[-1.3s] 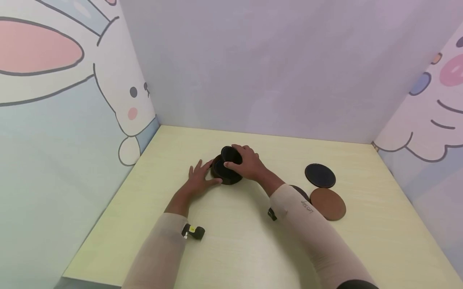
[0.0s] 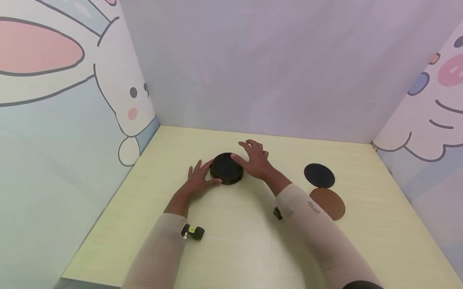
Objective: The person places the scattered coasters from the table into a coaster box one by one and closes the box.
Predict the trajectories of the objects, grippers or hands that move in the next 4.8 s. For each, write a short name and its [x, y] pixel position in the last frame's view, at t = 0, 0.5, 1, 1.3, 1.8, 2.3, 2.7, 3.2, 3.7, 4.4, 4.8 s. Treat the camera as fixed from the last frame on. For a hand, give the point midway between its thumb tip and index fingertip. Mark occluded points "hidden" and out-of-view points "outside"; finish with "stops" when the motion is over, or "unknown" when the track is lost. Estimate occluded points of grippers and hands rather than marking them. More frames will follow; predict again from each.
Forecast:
right hand: [236, 149] [246, 154] [253, 165] [259, 168] [269, 175] [278, 188] [284, 197] [285, 203] stops

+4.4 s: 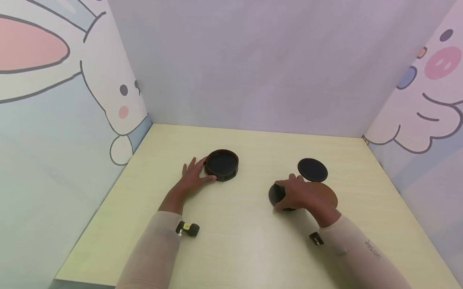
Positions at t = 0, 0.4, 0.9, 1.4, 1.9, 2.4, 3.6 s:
round black coaster: [284, 196] [284, 195] [279, 191] [273, 182] [264, 174] [254, 168] [233, 159]
right hand: [277, 199] [277, 199] [275, 191] [269, 182] [260, 175] [251, 167] [231, 156]

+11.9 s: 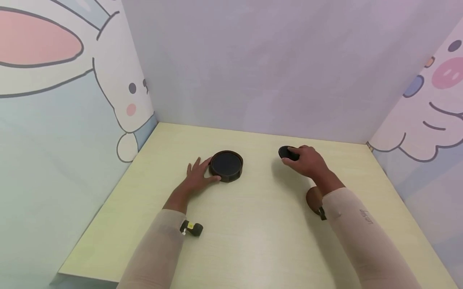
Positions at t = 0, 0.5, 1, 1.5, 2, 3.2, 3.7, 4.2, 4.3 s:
round black coaster: [291, 155] [276, 153] [259, 154] [243, 154] [232, 157] [226, 163] stops
right hand: [288, 154] [273, 152] [257, 153] [240, 153] [229, 156] [223, 156] [235, 150] [244, 149] [247, 149]

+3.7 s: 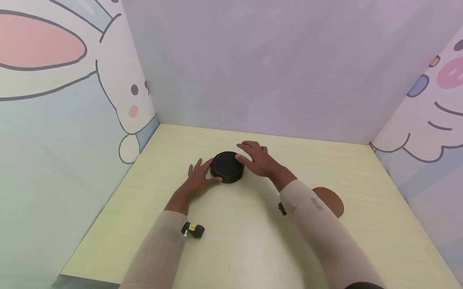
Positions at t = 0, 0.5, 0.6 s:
right hand: [237, 151] [247, 150] [250, 150]

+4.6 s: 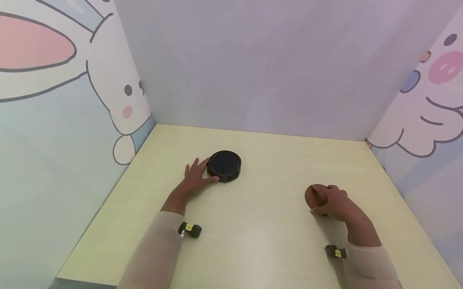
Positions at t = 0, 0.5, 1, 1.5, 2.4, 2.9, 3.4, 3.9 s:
round brown coaster: [321, 199] [320, 199] [316, 189] [308, 180] [271, 166] [257, 160] [245, 156] [231, 157]
right hand: [316, 201] [314, 200] [312, 190] [304, 180] [266, 166] [253, 158] [240, 157] [224, 157]

